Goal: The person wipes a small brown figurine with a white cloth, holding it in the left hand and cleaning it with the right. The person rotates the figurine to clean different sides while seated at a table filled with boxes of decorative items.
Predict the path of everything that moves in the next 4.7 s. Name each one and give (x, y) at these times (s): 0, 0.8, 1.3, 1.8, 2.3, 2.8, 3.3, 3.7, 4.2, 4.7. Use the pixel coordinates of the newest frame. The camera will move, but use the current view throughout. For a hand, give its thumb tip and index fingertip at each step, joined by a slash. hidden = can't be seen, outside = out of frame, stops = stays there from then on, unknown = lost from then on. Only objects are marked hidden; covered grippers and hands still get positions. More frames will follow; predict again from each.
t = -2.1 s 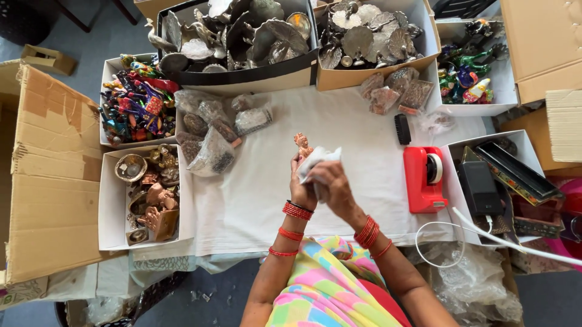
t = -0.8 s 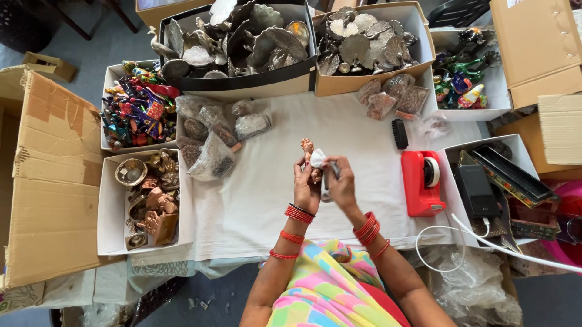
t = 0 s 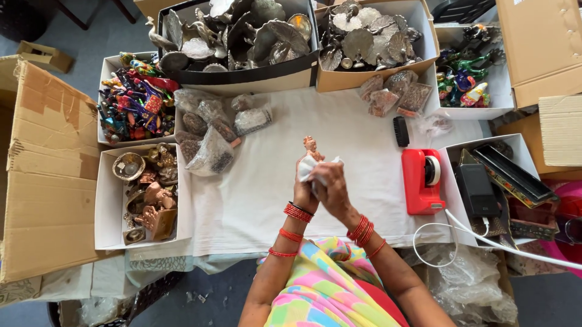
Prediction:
small copper-brown figurine: (314, 156) (319, 162) (319, 165) (318, 166) (319, 165) (317, 166) (317, 163) (314, 169) stops
white cloth: (313, 169) (326, 160) (326, 161) (326, 162) (323, 162) (315, 172) (309, 174) (330, 174) (319, 173) (315, 173)
left hand: (303, 163)/(311, 153) (315, 166)/(317, 161) (314, 169)/(317, 163) (312, 167)/(315, 159) (315, 169)/(317, 161) (299, 166)/(314, 159) (283, 168)/(312, 161) (297, 163)/(312, 161) (311, 170)/(313, 164) (309, 170)/(312, 162)
right hand: (311, 182)/(310, 178) (327, 157)/(328, 155) (328, 160)/(328, 157) (328, 164)/(327, 157) (328, 164)/(327, 158) (320, 178)/(315, 174) (311, 184)/(307, 178) (330, 163)/(325, 161) (320, 176)/(318, 172) (319, 184)/(316, 178)

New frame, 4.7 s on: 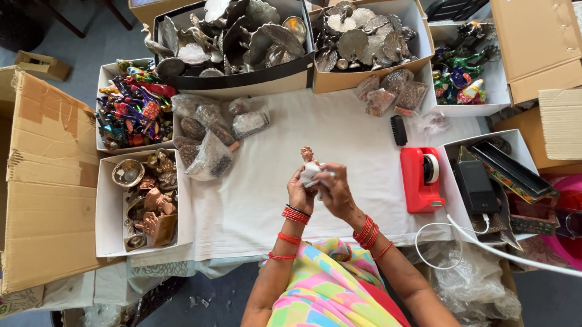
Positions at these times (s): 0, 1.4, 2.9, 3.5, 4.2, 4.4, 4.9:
white cloth: (313, 174) (314, 176) (310, 180) (312, 180) (316, 174) (325, 179) (326, 168)
right hand: (316, 185)/(313, 179) (322, 178)/(320, 176) (304, 196)/(304, 189) (307, 195)/(309, 187) (315, 181)/(314, 177) (326, 167)/(321, 167) (329, 160)/(328, 158)

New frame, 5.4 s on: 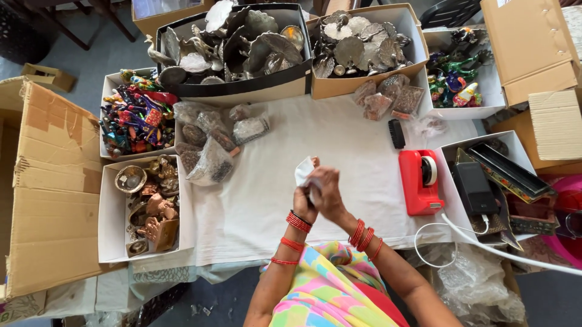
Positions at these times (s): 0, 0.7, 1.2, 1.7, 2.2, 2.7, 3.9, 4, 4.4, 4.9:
small copper-brown figurine: (312, 179) (310, 181) (310, 178) (322, 181) (328, 183) (320, 180) (316, 181) (315, 182) (308, 184) (312, 181)
white cloth: (306, 173) (311, 168) (314, 170) (324, 154) (329, 155) (320, 156) (315, 158) (314, 158) (308, 168) (312, 169)
left hand: (308, 176)/(314, 162) (301, 174)/(311, 170) (302, 173)/(310, 171) (315, 177)/(319, 180) (322, 180)/(326, 184) (312, 174)/(315, 175) (294, 177)/(319, 177) (294, 177)/(318, 177) (286, 174)/(308, 172) (290, 172)/(308, 172)
right hand: (309, 187)/(306, 182) (314, 181)/(313, 174) (312, 188)/(315, 176) (325, 159)/(326, 154) (334, 155)/(331, 151) (323, 165)/(319, 159) (313, 170)/(310, 162) (317, 163)/(314, 157) (313, 181)/(306, 174) (319, 178)/(314, 171)

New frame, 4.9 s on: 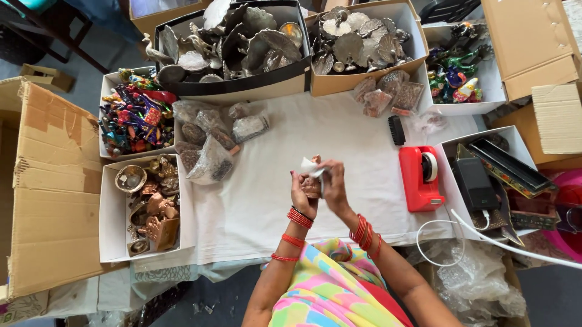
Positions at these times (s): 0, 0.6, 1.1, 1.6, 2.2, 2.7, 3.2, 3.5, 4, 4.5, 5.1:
small copper-brown figurine: (312, 181) (315, 180) (312, 176) (305, 171) (305, 177) (310, 182) (309, 180) (315, 178) (315, 177) (307, 176) (308, 178)
white cloth: (313, 169) (320, 161) (313, 169) (309, 179) (307, 179) (309, 166) (308, 172) (298, 186) (304, 184) (304, 179) (310, 177)
left hand: (291, 172)/(309, 173) (299, 170)/(314, 172) (303, 168)/(313, 156) (298, 172)/(303, 167) (296, 176)/(302, 170) (303, 175)/(310, 175) (301, 176)/(311, 172) (289, 178)/(315, 173) (284, 178)/(308, 178) (281, 178)/(305, 171) (286, 176)/(312, 169)
right hand: (319, 178)/(314, 171) (328, 158)/(325, 152) (320, 177)/(316, 166) (317, 189)/(313, 178) (316, 192)/(310, 183) (319, 173)/(316, 166) (316, 178)/(313, 173) (302, 196)/(294, 190) (305, 196)/(300, 191) (308, 190)/(305, 182) (314, 188)/(311, 180)

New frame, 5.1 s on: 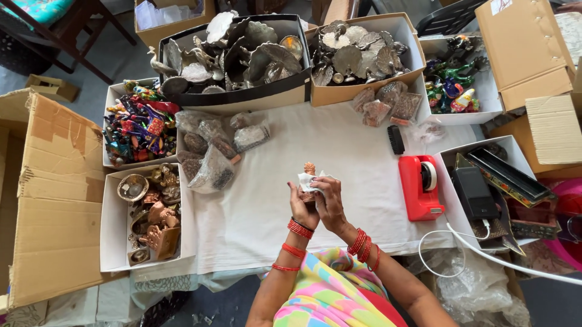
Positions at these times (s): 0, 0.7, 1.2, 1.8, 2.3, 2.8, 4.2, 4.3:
left hand: (287, 182)/(313, 175) (300, 182)/(316, 182) (291, 181)/(309, 175) (289, 180)/(312, 174) (293, 178)/(312, 170) (289, 184)/(306, 179) (303, 180)/(306, 174) (303, 181)/(306, 174)
right hand: (315, 193)/(311, 186) (306, 199)/(300, 193) (314, 189)/(311, 182) (315, 189)/(312, 182) (321, 176)/(318, 173) (322, 172)/(318, 168) (315, 185)/(313, 176) (311, 189)/(307, 180)

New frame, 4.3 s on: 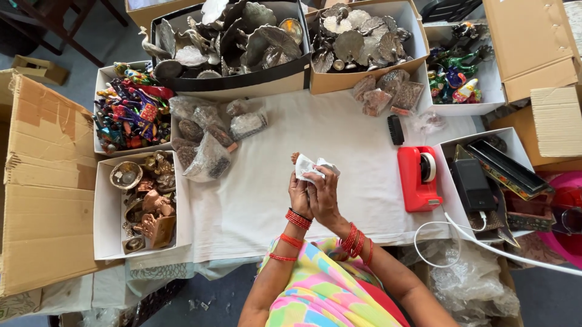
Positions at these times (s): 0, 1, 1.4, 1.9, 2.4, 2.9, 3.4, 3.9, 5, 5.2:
small copper-brown figurine: (301, 170) (305, 175) (300, 169) (301, 176) (317, 181) (299, 171) (301, 173) (318, 185) (310, 183) (320, 181)
white cloth: (312, 169) (304, 159) (307, 175) (299, 163) (308, 149) (311, 176) (309, 177) (311, 156) (313, 169) (316, 166)
left hand: (303, 173)/(306, 166) (299, 172)/(309, 171) (294, 172)/(300, 165) (292, 171)/(301, 166) (306, 174)/(315, 183) (282, 172)/(300, 170) (275, 175)/(301, 167) (294, 175)/(315, 187) (294, 175)/(309, 181) (318, 176)/(320, 177)
right hand: (312, 182)/(308, 172) (311, 166)/(304, 154) (306, 190)/(299, 178) (307, 174)/(302, 161) (314, 150)/(309, 140) (308, 197)/(302, 186) (299, 196)/(293, 184) (315, 162)/(309, 151) (316, 172)/(313, 157) (326, 162)/(320, 156)

